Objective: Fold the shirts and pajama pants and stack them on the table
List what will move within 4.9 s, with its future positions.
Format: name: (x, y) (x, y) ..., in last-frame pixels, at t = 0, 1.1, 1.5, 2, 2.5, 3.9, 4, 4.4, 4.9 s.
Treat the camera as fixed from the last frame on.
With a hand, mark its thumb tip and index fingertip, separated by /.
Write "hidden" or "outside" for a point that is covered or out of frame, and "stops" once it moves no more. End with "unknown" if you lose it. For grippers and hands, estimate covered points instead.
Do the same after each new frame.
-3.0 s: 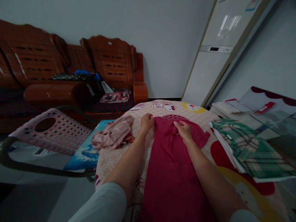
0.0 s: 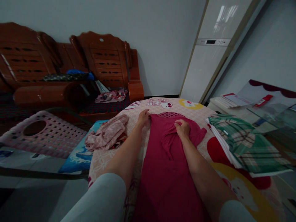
left hand: (149, 115)/(150, 111) (148, 117)/(151, 114) (149, 115)/(152, 116) (153, 116)/(152, 116) (157, 117)/(160, 114) (166, 128)/(169, 123) (166, 128)/(169, 123) (167, 128)/(169, 123) (171, 131)/(176, 128)
right hand: (176, 123)/(175, 122) (177, 125)/(175, 124) (177, 125)/(175, 124) (177, 125)/(175, 124) (176, 124)/(175, 123) (171, 139)/(171, 141) (173, 133)/(173, 135) (179, 126)/(180, 126) (179, 125)/(179, 123)

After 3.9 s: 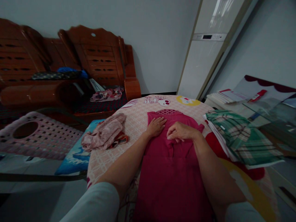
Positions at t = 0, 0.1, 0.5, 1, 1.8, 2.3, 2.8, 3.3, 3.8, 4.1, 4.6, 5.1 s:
left hand: (164, 126)/(167, 121) (164, 126)/(166, 121) (164, 126)/(166, 121) (169, 128)/(174, 125) (172, 131)/(174, 124) (173, 130)/(174, 124) (174, 133)/(173, 123) (173, 133)/(174, 124) (181, 141)/(183, 131) (175, 126)/(178, 126) (173, 133)/(176, 121) (174, 132)/(178, 125)
right hand: (169, 137)/(170, 139) (171, 130)/(171, 132) (176, 123)/(177, 123) (177, 122)/(177, 120) (177, 143)/(177, 142) (181, 142)/(178, 143) (192, 130)/(187, 128) (190, 136)/(188, 135) (189, 132)/(186, 131) (175, 141)/(170, 140) (191, 130)/(188, 127) (181, 118)/(177, 114)

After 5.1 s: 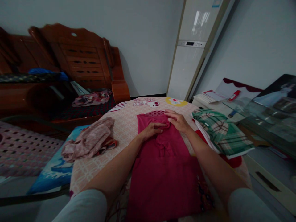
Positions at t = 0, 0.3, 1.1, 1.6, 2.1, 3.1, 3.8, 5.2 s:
left hand: (164, 132)/(168, 126) (161, 127)/(163, 124) (164, 127)/(164, 128) (154, 120)/(157, 116) (174, 118)/(173, 114) (172, 116)/(175, 112) (174, 115)/(174, 114) (154, 119)/(155, 117)
right hand: (170, 119)/(166, 115) (180, 125)/(175, 122) (172, 131)/(169, 125) (172, 129)/(170, 124) (184, 128)/(180, 130) (176, 130)/(174, 129) (175, 129)/(172, 127) (170, 132)/(170, 125)

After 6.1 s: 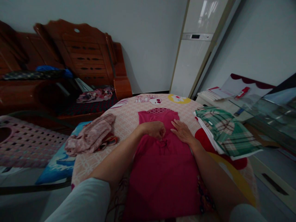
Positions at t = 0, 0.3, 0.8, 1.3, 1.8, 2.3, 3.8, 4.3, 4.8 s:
magenta T-shirt: (163, 155) (163, 156) (163, 156) (164, 154) (165, 154) (165, 157) (160, 135) stops
left hand: (160, 140)/(161, 141) (168, 136)/(166, 137) (168, 140)/(164, 139) (157, 161)/(160, 154) (156, 162)/(154, 156) (157, 164)/(156, 160) (153, 126)/(152, 118) (138, 127)/(139, 121) (140, 142)/(136, 146)
right hand: (171, 130)/(171, 122) (171, 130)/(171, 122) (174, 128)/(172, 123) (183, 156)/(180, 152) (184, 159)/(182, 157) (183, 161)/(184, 161) (164, 126)/(165, 119) (176, 131)/(176, 125) (186, 141)/(188, 146)

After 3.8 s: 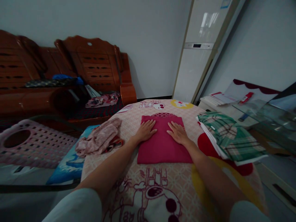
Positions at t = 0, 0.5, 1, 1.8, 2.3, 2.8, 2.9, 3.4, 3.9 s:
left hand: (156, 130)/(156, 122) (142, 130)/(143, 125) (144, 145)/(141, 149) (146, 155)/(141, 155) (146, 153)/(141, 155) (141, 151)/(140, 141) (144, 147)/(145, 138) (155, 154)/(157, 143) (145, 121)/(145, 118)
right hand: (168, 131)/(168, 123) (180, 135)/(179, 129) (189, 146)/(191, 151) (191, 153)/(190, 148) (192, 153)/(194, 152) (194, 150)/(193, 145) (194, 144)/(192, 140) (177, 151)/(174, 142) (173, 132)/(172, 127)

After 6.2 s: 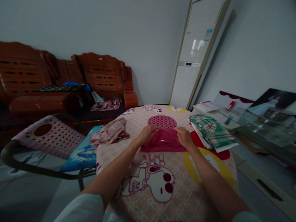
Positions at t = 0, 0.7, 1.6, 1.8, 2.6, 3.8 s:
left hand: (158, 131)/(160, 129) (164, 142)/(166, 134) (157, 137)/(157, 130) (155, 134)/(156, 129) (145, 130)/(144, 131) (146, 133)/(144, 132)
right hand: (178, 132)/(172, 129) (168, 137)/(167, 131) (169, 136)/(169, 131) (169, 136)/(169, 131) (179, 132)/(178, 130) (179, 136)/(180, 136)

